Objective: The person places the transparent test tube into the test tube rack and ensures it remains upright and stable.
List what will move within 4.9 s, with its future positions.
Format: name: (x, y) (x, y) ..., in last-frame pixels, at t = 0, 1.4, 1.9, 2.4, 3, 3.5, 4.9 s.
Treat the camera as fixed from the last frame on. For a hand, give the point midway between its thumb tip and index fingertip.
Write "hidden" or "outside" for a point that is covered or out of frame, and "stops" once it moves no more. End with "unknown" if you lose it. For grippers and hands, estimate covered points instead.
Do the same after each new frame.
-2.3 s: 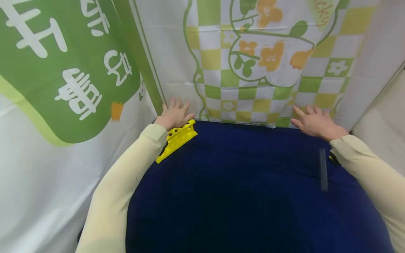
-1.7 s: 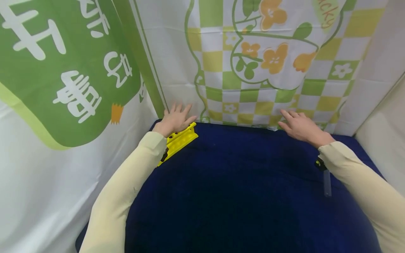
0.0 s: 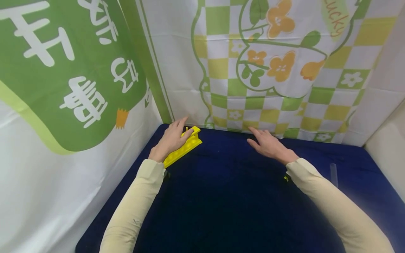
right hand: (241, 134) (220, 135) (214, 135) (210, 136) (206, 137) (201, 136) (197, 137)

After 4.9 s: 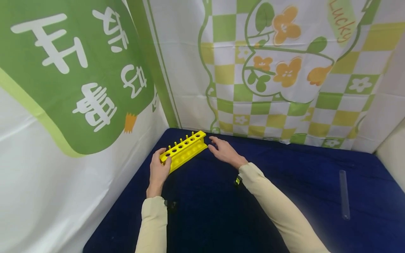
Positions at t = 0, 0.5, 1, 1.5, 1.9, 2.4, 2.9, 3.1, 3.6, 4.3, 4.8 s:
left hand: (164, 152) (162, 153) (162, 155) (161, 156) (161, 156) (160, 157) (160, 157) stops

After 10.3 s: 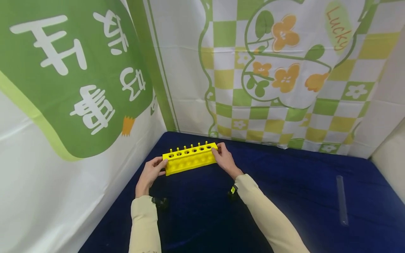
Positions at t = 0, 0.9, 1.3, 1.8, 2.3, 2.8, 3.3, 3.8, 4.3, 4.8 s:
yellow test tube rack: (190, 158) (191, 158) (191, 158) (194, 158) (197, 158) (200, 158) (202, 157) (205, 157) (206, 157) (209, 158)
left hand: (163, 158) (164, 157) (165, 156) (167, 155) (170, 155) (173, 154) (175, 153) (178, 153) (179, 153) (182, 153)
right hand: (208, 147) (210, 149) (211, 148) (213, 149) (216, 149) (219, 149) (222, 149) (224, 150) (226, 150) (229, 151)

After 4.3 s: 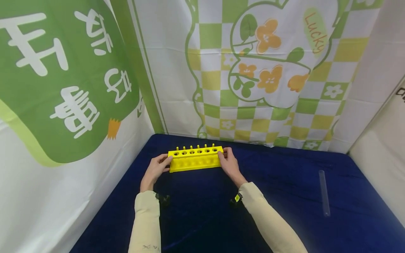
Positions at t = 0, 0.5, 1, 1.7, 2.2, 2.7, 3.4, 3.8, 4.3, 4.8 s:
yellow test tube rack: (196, 158) (199, 159) (200, 159) (204, 159) (205, 159) (208, 158) (211, 159) (214, 159) (217, 159) (219, 160)
left hand: (168, 155) (171, 154) (173, 155) (177, 154) (178, 154) (181, 153) (184, 153) (187, 153) (190, 153) unknown
right hand: (215, 150) (218, 151) (220, 152) (223, 152) (225, 152) (228, 153) (231, 153) (233, 154) (237, 155) (239, 155)

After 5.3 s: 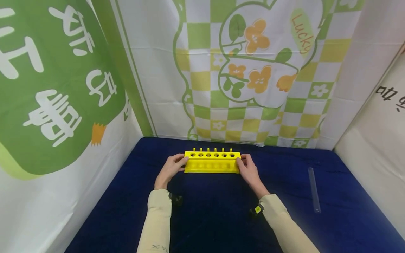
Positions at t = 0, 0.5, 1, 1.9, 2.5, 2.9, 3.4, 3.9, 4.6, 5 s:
yellow test tube rack: (213, 161) (214, 161) (215, 162) (219, 161) (220, 161) (221, 161) (223, 161) (225, 161) (227, 162) (229, 163)
left hand: (184, 155) (185, 156) (186, 155) (190, 155) (192, 155) (193, 154) (194, 155) (196, 154) (198, 154) (200, 155)
right hand: (232, 156) (233, 157) (234, 157) (238, 157) (240, 158) (241, 157) (242, 157) (244, 157) (246, 158) (249, 158)

